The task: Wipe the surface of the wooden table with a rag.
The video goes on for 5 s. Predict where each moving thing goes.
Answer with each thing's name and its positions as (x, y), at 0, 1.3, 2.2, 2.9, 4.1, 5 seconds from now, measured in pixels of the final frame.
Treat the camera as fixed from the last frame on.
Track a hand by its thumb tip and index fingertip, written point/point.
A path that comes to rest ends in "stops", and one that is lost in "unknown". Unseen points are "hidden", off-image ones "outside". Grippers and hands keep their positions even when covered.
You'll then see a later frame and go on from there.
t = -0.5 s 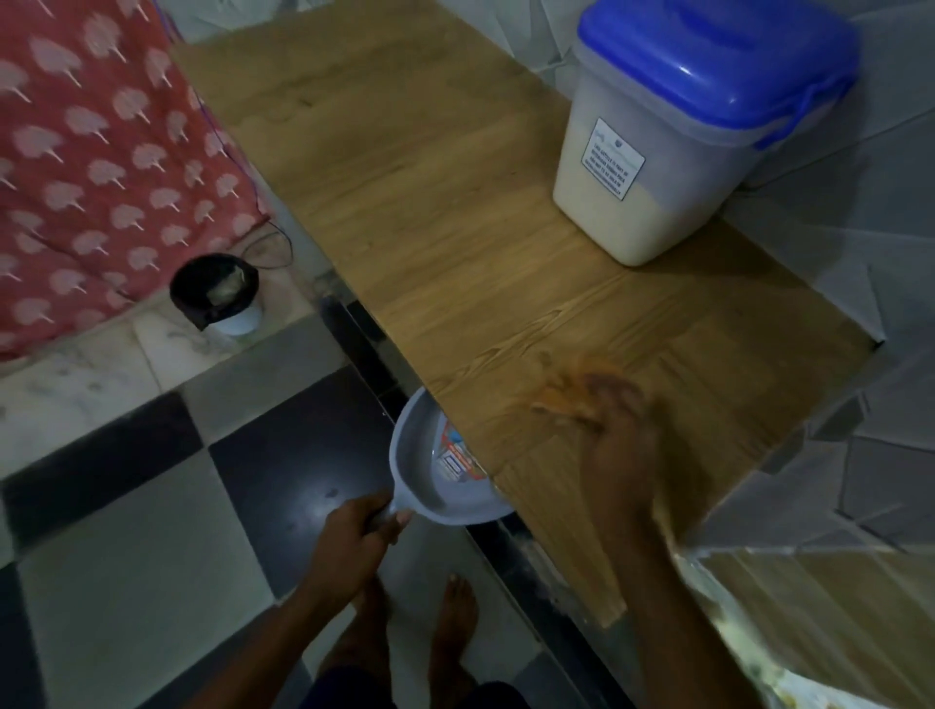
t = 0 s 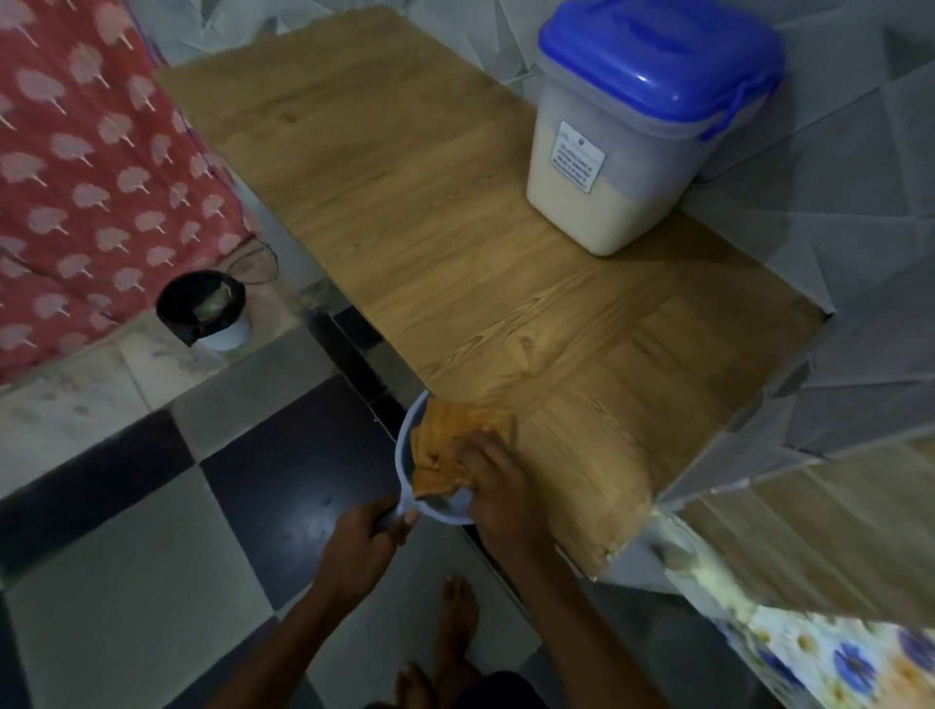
orange rag: (453, 440) (463, 436) (350, 368) (170, 237) (181, 239) (187, 250)
lavender plastic dustpan: (428, 475) (427, 474) (324, 419) (139, 298) (141, 268) (154, 271)
left hand: (415, 506)/(413, 529) (412, 514)/(413, 537) (297, 479)/(298, 498) (122, 358)/(115, 377) (133, 301)/(133, 293) (134, 296)/(137, 294)
right hand: (473, 463)/(465, 435) (483, 473)/(469, 436) (372, 393)/(359, 376) (176, 253)/(184, 240) (183, 242)/(191, 239) (190, 255)/(193, 248)

